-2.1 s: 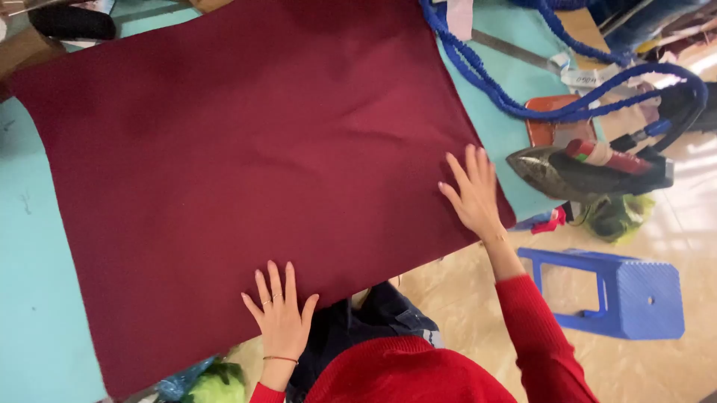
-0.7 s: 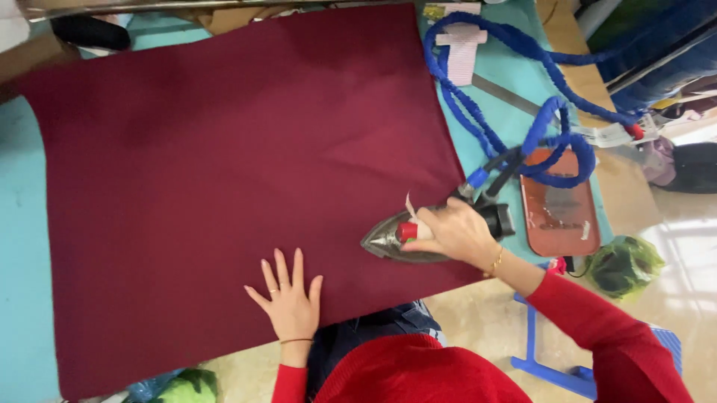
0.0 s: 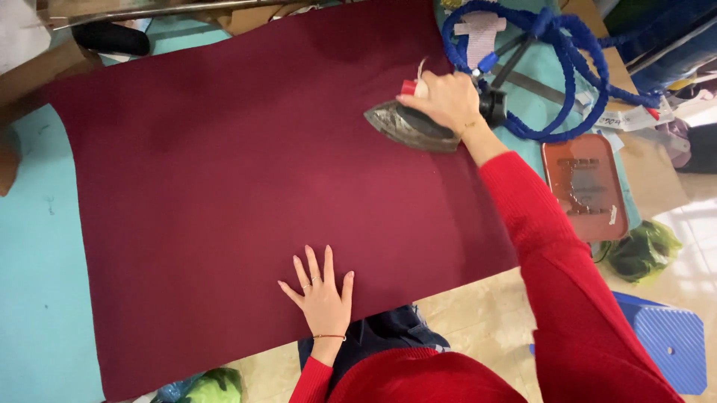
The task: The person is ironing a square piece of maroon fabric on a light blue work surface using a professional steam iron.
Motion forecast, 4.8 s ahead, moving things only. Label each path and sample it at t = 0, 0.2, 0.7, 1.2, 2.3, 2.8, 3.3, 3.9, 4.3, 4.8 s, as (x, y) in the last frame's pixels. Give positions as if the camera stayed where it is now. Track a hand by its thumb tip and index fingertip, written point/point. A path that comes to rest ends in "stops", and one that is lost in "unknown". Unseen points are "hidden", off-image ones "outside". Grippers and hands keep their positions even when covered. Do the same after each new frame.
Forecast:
steam iron with red handle and blue hose: (432, 118) (444, 168) (463, 195) (444, 100) (472, 165) (439, 93) (447, 167) (372, 215) (345, 111) (336, 171)
left hand: (349, 273)/(327, 248) (342, 263)/(319, 237) (328, 237)/(302, 211) (329, 239)/(304, 214) (330, 211)/(309, 187) (306, 204)/(278, 183) (304, 203)/(276, 183) (263, 218)/(237, 194) (248, 215)/(217, 190) (250, 213)/(221, 191)
right hand: (399, 97)/(429, 89) (410, 164)/(442, 147) (425, 203)/(454, 179) (408, 86)/(441, 76) (428, 182)/(458, 169) (400, 80)/(430, 69) (413, 178)/(440, 156) (343, 226)/(373, 210) (316, 94)/(344, 78) (317, 178)/(333, 161)

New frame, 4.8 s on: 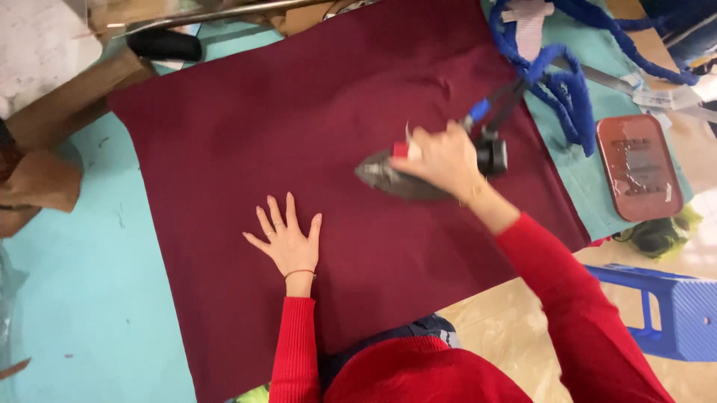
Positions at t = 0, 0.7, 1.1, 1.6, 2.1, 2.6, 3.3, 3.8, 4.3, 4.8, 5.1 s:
steam iron with red handle and blue hose: (429, 168) (438, 174) (437, 172) (496, 272) (499, 141) (478, 94) (510, 237) (490, 165) (476, 110) (466, 96) (481, 180)
left hand: (319, 216)/(289, 195) (309, 216)/(285, 196) (308, 220)/(285, 199) (306, 219)/(283, 197) (309, 224)/(283, 201) (352, 246)/(324, 227) (356, 246)/(332, 225) unknown
right hand: (395, 177)/(410, 158) (393, 171)/(424, 157) (396, 167)/(427, 150) (454, 281)/(488, 266) (462, 130)/(496, 123) (445, 73)/(477, 66) (464, 244)/(490, 198) (449, 161)/(479, 122) (435, 101)/(458, 66) (431, 86)/(463, 69) (444, 193)/(472, 167)

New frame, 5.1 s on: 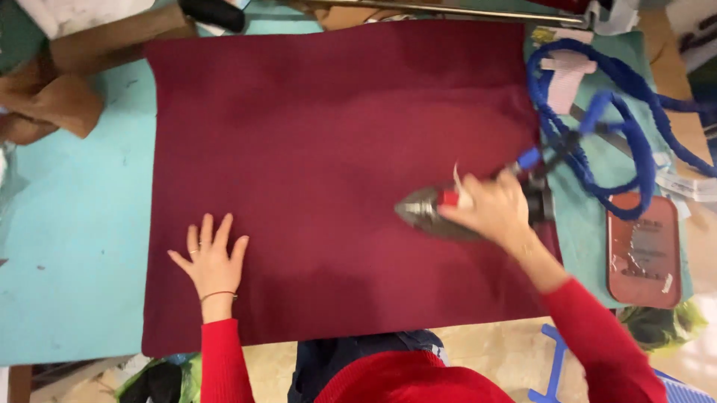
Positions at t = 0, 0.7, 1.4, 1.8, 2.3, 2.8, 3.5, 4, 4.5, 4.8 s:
steam iron with red handle and blue hose: (472, 210) (388, 179) (371, 161) (388, 258) (385, 136) (387, 145) (447, 223) (440, 118) (429, 241) (379, 249)
left hand: (245, 240)/(229, 217) (196, 248)/(167, 231) (194, 247)/(166, 230) (303, 275)/(295, 266) (385, 307)/(380, 289) (387, 303)/(386, 294) (396, 288)/(393, 278) (392, 310)/(390, 282) (371, 292)/(368, 285) (315, 292)/(313, 287)
right hand: (433, 214)/(467, 196) (342, 174)/(379, 164) (320, 154)/(357, 139) (349, 270)/(385, 250) (343, 121)/(378, 114) (351, 130)/(361, 124) (408, 226)/(443, 208) (407, 102)/(441, 96) (394, 255)/(415, 223) (341, 262)/(372, 239)

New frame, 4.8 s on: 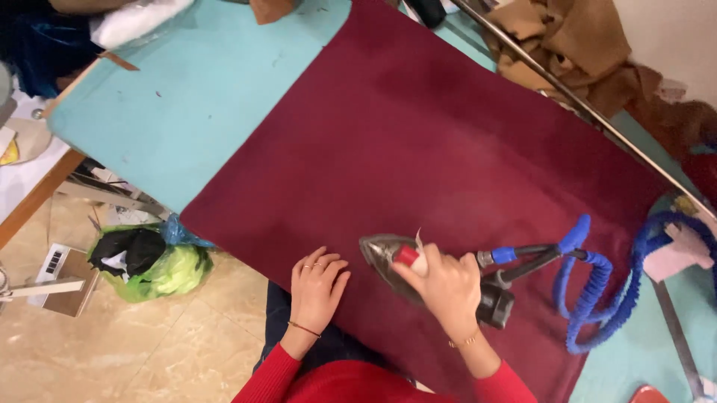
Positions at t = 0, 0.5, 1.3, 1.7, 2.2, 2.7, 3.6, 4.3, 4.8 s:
steam iron with red handle and blue hose: (432, 278) (413, 133) (297, 217) (323, 133) (318, 161) (315, 164) (381, 64) (295, 169) (334, 130)
square maroon fabric: (420, 213) (420, 213) (420, 213) (420, 213) (425, 220) (432, 201) (429, 206) stops
left hand: (347, 271)/(346, 266) (262, 218)/(246, 190) (215, 185)/(215, 181) (281, 81)/(281, 76) (368, 11)/(344, 30) outside (315, 32)/(317, 21) (255, 242)/(261, 229) (237, 273)/(241, 258)
right hand: (391, 264)/(432, 265) (381, 104)/(419, 106) (258, 211)/(294, 204) (291, 113)/(325, 116) (281, 150)/(317, 150) (271, 151)/(308, 156) (355, 32)/(392, 42) (260, 153)/(299, 150) (309, 92)/(342, 103)

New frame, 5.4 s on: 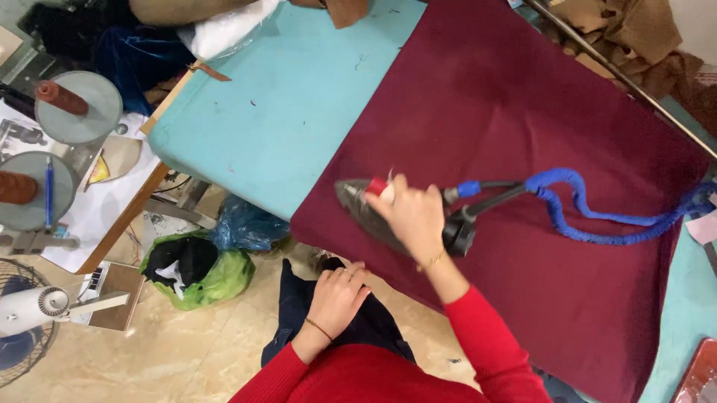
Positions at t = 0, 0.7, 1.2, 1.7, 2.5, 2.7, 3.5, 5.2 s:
steam iron with red handle and blue hose: (401, 213) (409, 189) (441, 91) (455, 73) (401, 206) (416, 191) (471, 86) (459, 162)
left hand: (366, 287)/(366, 277) (357, 248)/(359, 238) (367, 228)/(376, 189) (364, 222)/(372, 190) (350, 176)/(352, 179) (360, 188)/(364, 189) (380, 244)/(373, 206) (372, 220)/(349, 189)
right hand: (363, 196)/(400, 190) (376, 162)/(415, 170) (432, 44)/(457, 67) (444, 25)/(471, 50) (370, 186)/(404, 201) (387, 169)/(424, 175) (451, 46)/(485, 62) (460, 150)/(480, 155)

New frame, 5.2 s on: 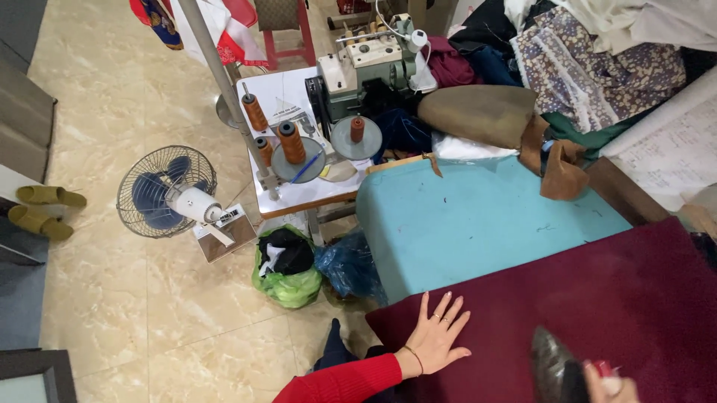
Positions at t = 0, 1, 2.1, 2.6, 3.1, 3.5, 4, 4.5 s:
steam iron with red handle and blue hose: (577, 373) (643, 361) (645, 337) (643, 338) (540, 375) (522, 352) (611, 324) (510, 388)
left hand: (472, 353)/(469, 312) (444, 303)/(440, 287) (460, 286)/(452, 286) (452, 279)/(453, 281) (446, 278)/(455, 278) (448, 275)/(453, 278) (440, 282)/(443, 280) (443, 284)/(445, 282)
right hand: (587, 363)/(606, 386) (642, 320)/(671, 341) (647, 297)/(679, 329) (644, 297)/(674, 325) (555, 369)/(539, 348) (519, 336)/(553, 364) (605, 281)/(635, 308) (477, 352)/(507, 375)

